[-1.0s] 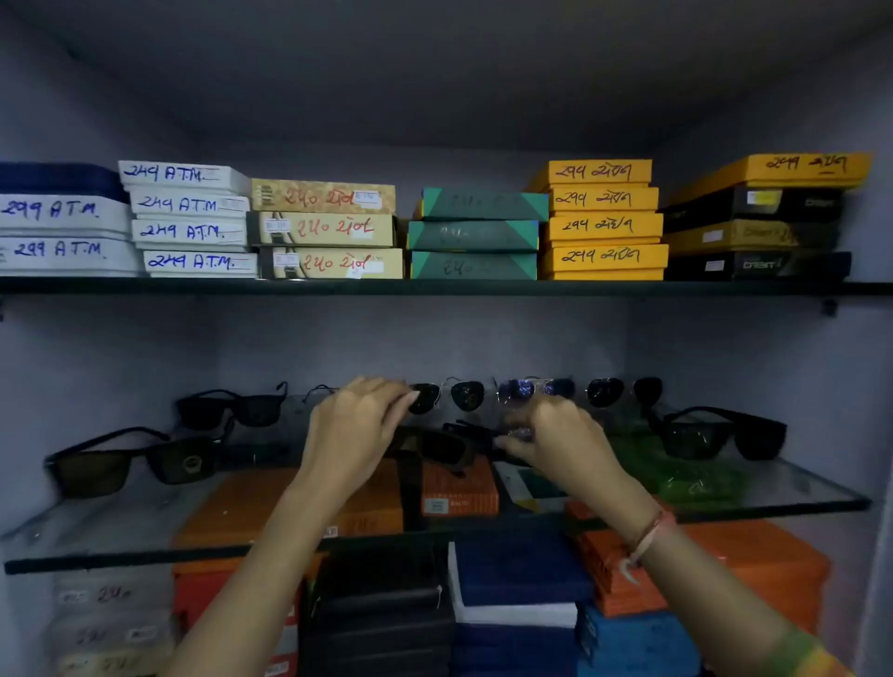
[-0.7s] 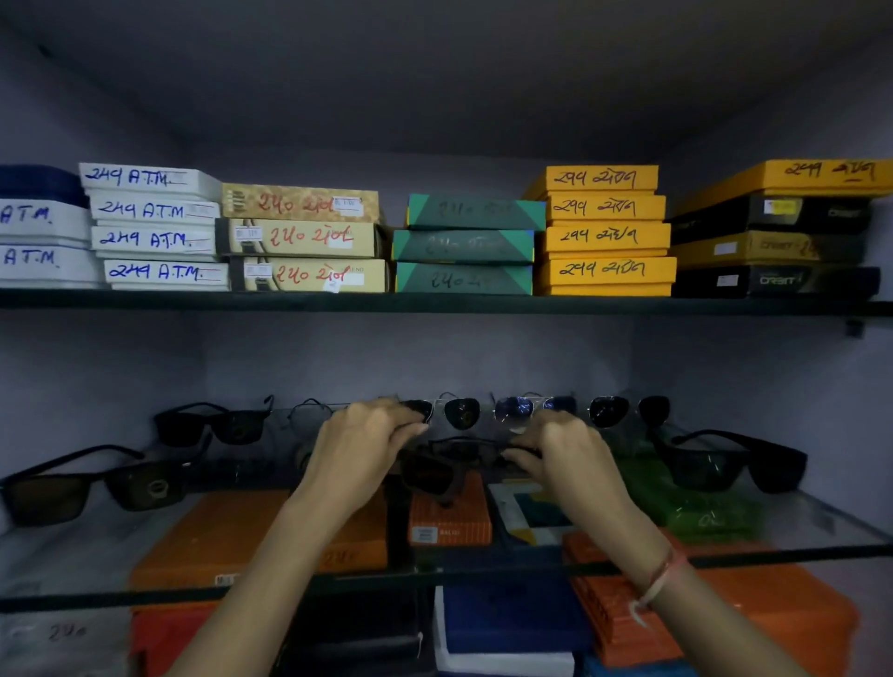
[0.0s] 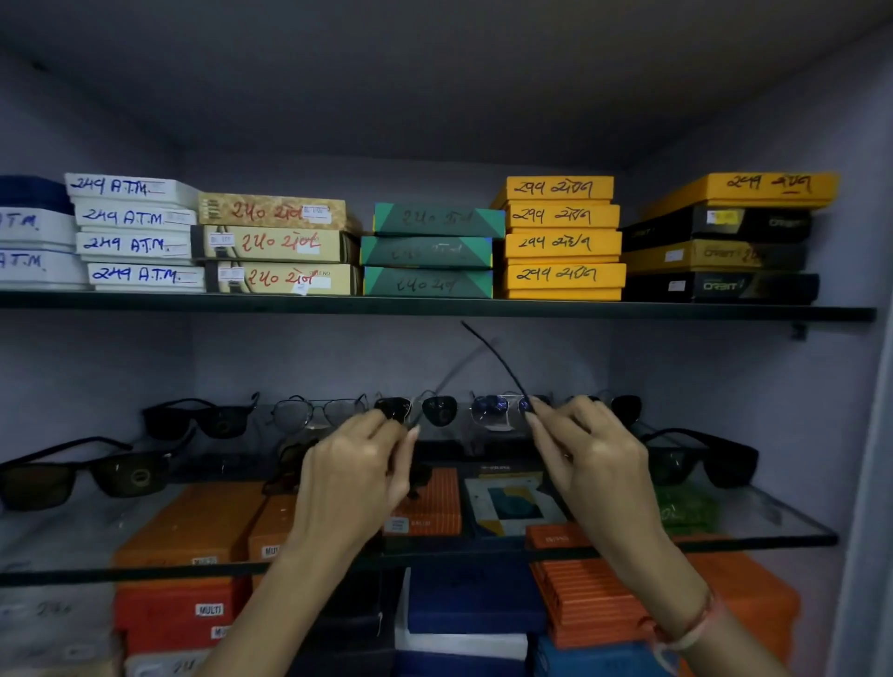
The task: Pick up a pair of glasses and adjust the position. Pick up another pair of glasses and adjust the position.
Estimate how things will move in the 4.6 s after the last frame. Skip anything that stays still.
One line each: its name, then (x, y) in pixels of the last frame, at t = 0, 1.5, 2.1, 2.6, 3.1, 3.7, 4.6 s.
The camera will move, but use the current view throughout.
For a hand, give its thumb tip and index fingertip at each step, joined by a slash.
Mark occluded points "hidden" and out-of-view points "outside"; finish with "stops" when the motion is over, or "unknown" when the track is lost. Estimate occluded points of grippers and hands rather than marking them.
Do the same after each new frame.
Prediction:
black sunglasses: (472, 447) (537, 465) (584, 463) stops
brown translucent-frame sunglasses: (414, 476) (414, 476) (368, 471) (364, 449) (373, 447) (396, 449) (413, 471)
left hand: (412, 442)/(401, 452) (489, 413)/(469, 443) (329, 411)/(335, 412) (321, 432)/(319, 418) (324, 442)/(318, 438) (325, 408)/(328, 419) (340, 421)/(310, 428)
right hand: (537, 426)/(539, 410) (566, 406)/(582, 410) (389, 465)/(396, 463) (402, 446)/(409, 436) (420, 436)/(438, 438) (461, 403)/(468, 423) (442, 417)/(482, 434)

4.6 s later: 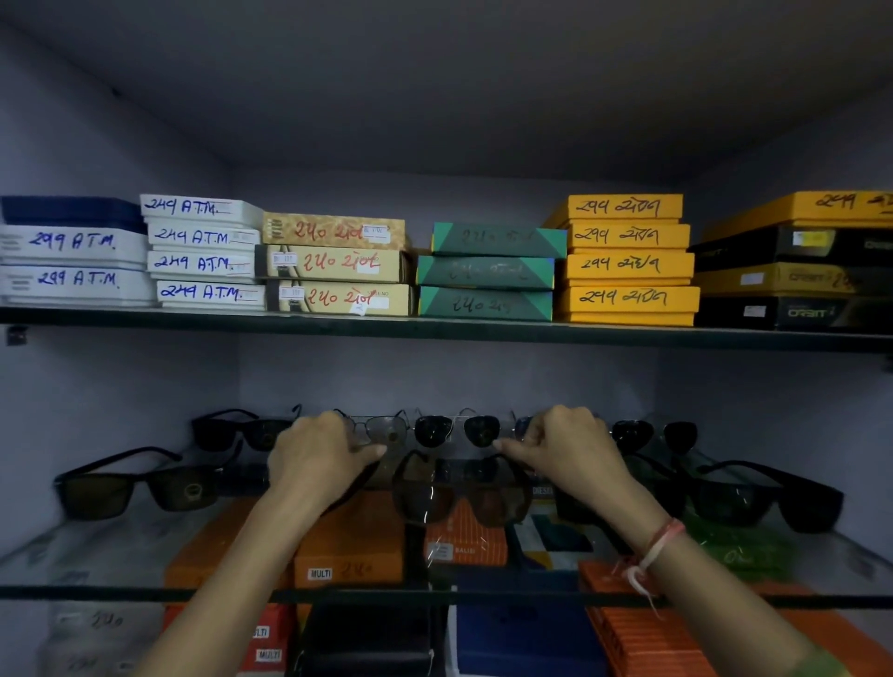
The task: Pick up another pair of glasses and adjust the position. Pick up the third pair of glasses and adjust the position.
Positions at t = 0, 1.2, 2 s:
left hand: (388, 442)/(357, 447) (238, 430)/(240, 417) (255, 425)/(249, 442)
right hand: (492, 441)/(535, 461) (355, 428)/(366, 437) (359, 430)/(357, 423)

